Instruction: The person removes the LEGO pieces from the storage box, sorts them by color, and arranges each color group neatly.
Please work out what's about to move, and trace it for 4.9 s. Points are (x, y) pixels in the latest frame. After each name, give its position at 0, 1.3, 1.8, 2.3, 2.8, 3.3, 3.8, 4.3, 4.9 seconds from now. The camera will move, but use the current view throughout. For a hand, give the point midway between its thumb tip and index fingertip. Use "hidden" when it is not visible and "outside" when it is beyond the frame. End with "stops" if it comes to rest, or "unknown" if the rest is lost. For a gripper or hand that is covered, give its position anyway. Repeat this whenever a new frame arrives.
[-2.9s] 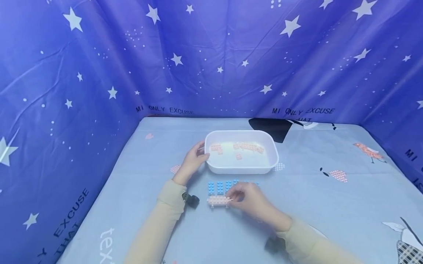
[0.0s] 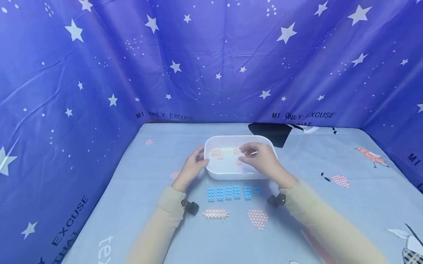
small square pink LEGO brick: (239, 163) (237, 162) (237, 161) (237, 160) (236, 157) (233, 172) (228, 187) (228, 201) (233, 212)
right hand: (243, 155) (238, 160) (240, 163) (241, 161) (239, 158) (235, 174) (228, 189) (229, 204) (234, 215)

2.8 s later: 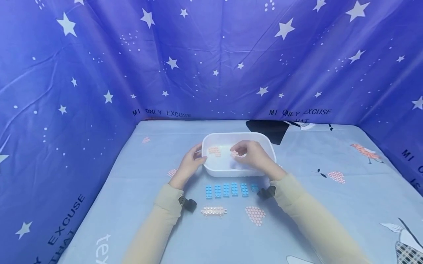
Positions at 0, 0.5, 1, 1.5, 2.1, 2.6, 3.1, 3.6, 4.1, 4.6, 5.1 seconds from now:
small square pink LEGO brick: (234, 154) (231, 170) (226, 184) (226, 199) (231, 209) stops
right hand: (237, 155) (233, 171) (226, 187) (227, 202) (232, 212) (233, 213) (232, 215) (234, 201) (232, 167) (224, 146) (220, 144)

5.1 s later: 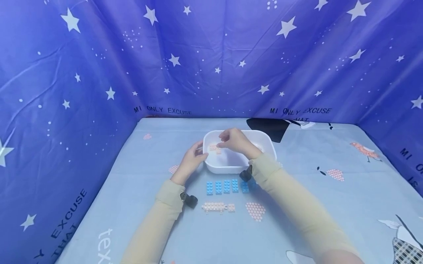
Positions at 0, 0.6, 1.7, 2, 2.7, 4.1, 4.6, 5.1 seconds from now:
small square pink LEGO brick: (219, 153) (219, 153) (219, 151) (219, 151) (222, 149) (236, 172) (241, 182) (243, 191)
right hand: (221, 141) (222, 147) (221, 152) (221, 151) (225, 150) (240, 172) (246, 183) (247, 193)

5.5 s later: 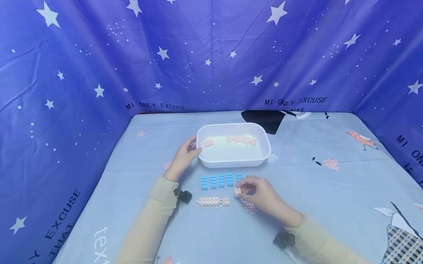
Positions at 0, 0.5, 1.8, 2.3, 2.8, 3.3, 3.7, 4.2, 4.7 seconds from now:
right hand: (241, 193) (241, 196) (240, 195) (241, 181) (233, 161) (218, 148) (212, 145) stops

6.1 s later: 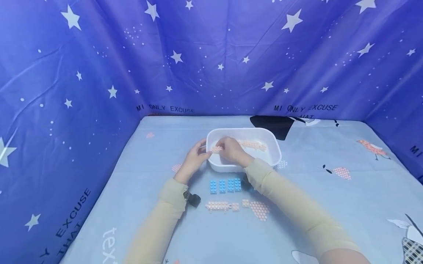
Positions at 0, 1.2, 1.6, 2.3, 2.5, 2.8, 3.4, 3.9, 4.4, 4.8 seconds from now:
rectangular pink LEGO brick: (217, 150) (241, 153) (248, 164) (256, 180) (259, 184) (262, 189) (261, 202) stops
right hand: (222, 148) (248, 153) (254, 165) (262, 182) (266, 185) (269, 190) (267, 203) (267, 205) (266, 203) (264, 189)

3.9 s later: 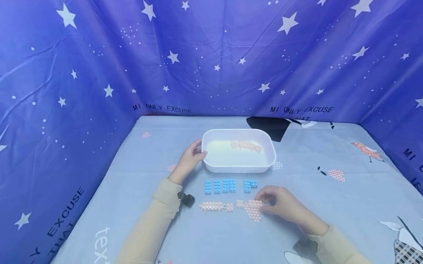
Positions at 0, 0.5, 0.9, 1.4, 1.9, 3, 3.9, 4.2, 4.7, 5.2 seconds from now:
right hand: (261, 206) (260, 203) (258, 190) (257, 169) (251, 153) (238, 141) (235, 143) (236, 144) (237, 143) (242, 140)

